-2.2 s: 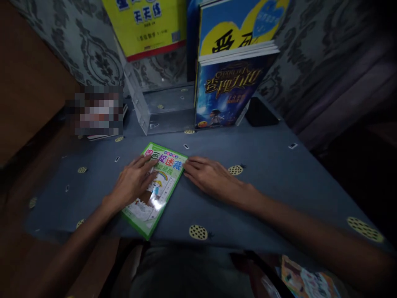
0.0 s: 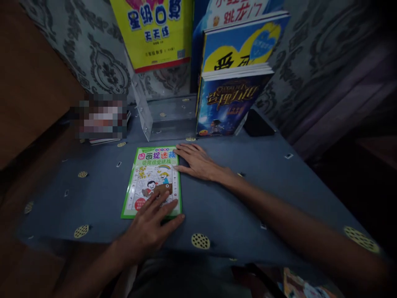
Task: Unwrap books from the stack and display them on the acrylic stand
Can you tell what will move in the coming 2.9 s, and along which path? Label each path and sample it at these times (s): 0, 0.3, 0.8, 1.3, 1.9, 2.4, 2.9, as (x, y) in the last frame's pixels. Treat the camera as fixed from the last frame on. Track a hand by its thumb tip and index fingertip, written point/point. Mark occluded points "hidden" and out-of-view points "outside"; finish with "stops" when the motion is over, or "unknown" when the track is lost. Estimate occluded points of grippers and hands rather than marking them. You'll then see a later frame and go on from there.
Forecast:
green-covered picture books: (153, 180) (152, 181) (150, 184) (155, 185) (157, 183) (160, 175) (161, 175)
left hand: (170, 222)/(183, 217) (173, 222)/(183, 216) (164, 219)/(169, 217) (149, 179)/(146, 160) (150, 161)/(149, 154) (152, 161)/(151, 150) (148, 161)/(148, 150)
right hand: (173, 167)/(172, 152) (171, 168)/(171, 152) (175, 218)/(165, 185) (173, 223)/(165, 189) (160, 169)/(165, 150) (167, 187)/(162, 164) (174, 189)/(163, 180)

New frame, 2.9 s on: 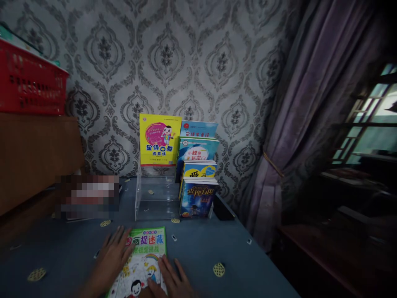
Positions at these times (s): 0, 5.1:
green-covered picture books: (141, 269) (101, 194)
right hand: (155, 295)/(144, 276) (127, 165)/(127, 170)

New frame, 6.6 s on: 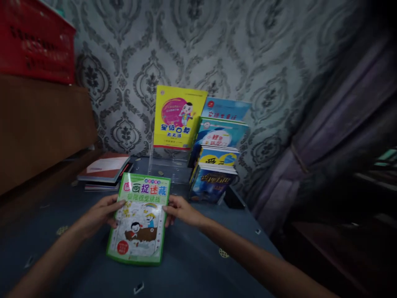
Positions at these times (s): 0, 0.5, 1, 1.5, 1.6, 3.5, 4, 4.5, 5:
green-covered picture books: (140, 218) (153, 169) (183, 104) (180, 123) (179, 126) (177, 131) (174, 140) stops
left hand: (130, 204)/(130, 203) (141, 162)/(140, 162) (163, 102)/(160, 101) (165, 121)/(165, 120) (164, 124)/(164, 122) (164, 128)/(163, 126) (162, 136)/(161, 136) (159, 134)/(158, 136) (159, 132)/(155, 136)
right hand: (160, 209)/(158, 208) (172, 169)/(172, 169) (200, 111)/(198, 107) (197, 126)/(194, 121) (196, 129)/(192, 124) unknown

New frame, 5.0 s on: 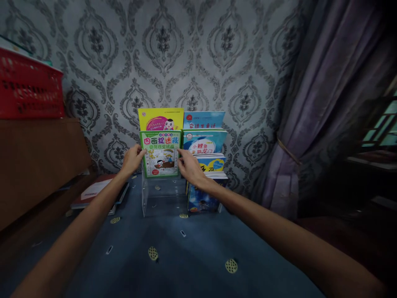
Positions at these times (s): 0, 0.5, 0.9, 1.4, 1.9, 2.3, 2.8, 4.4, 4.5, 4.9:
left hand: (146, 150)/(143, 154) (145, 155)/(142, 150) (145, 156)/(143, 150) (145, 156)/(143, 151) (145, 159)/(141, 152) (145, 161)/(142, 156) (143, 164)/(142, 160) (101, 209)/(103, 193) (100, 208)/(103, 193) (101, 205)/(104, 195)
right hand: (179, 160)/(173, 149) (171, 169)/(164, 164) (168, 174)/(162, 169) (168, 174)/(162, 170) (167, 176)/(160, 171) (169, 177)/(162, 172) (171, 178)/(164, 172) (162, 250)/(154, 254) stops

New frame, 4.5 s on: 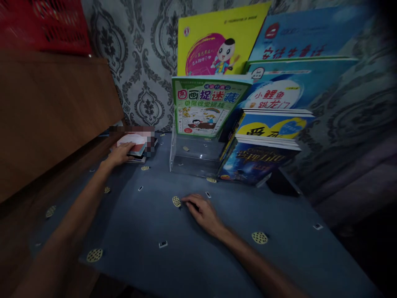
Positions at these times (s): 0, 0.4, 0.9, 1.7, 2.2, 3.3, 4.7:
orange-covered picture book: (132, 142) (133, 141) (134, 141) (122, 141) (131, 152) (107, 168) (179, 229)
left hand: (133, 156)/(135, 144) (134, 154)/(136, 146) (137, 155)/(136, 148) (129, 146)/(128, 145) (133, 164)/(130, 164) (76, 178)/(81, 175) (176, 197)/(180, 186)
right hand: (187, 202)/(179, 203) (187, 203)/(178, 202) (188, 203)/(179, 202) (187, 202)/(179, 202) (187, 203)/(179, 202) (187, 202)/(178, 202) (199, 212)/(195, 213)

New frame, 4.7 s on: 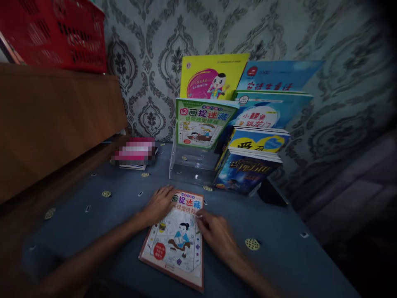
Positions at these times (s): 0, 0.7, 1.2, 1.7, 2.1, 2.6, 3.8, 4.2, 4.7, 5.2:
pink-covered book: (134, 150) (134, 150) (137, 149) (133, 146) (131, 134) hidden (140, 147) (137, 136) (138, 142) (136, 150)
left hand: (175, 202)/(178, 193) (172, 199)/(176, 191) (141, 167)/(142, 158) (135, 153)/(136, 149) (122, 132)/(121, 133) unknown
right hand: (196, 217)/(192, 218) (188, 211)/(191, 196) stops

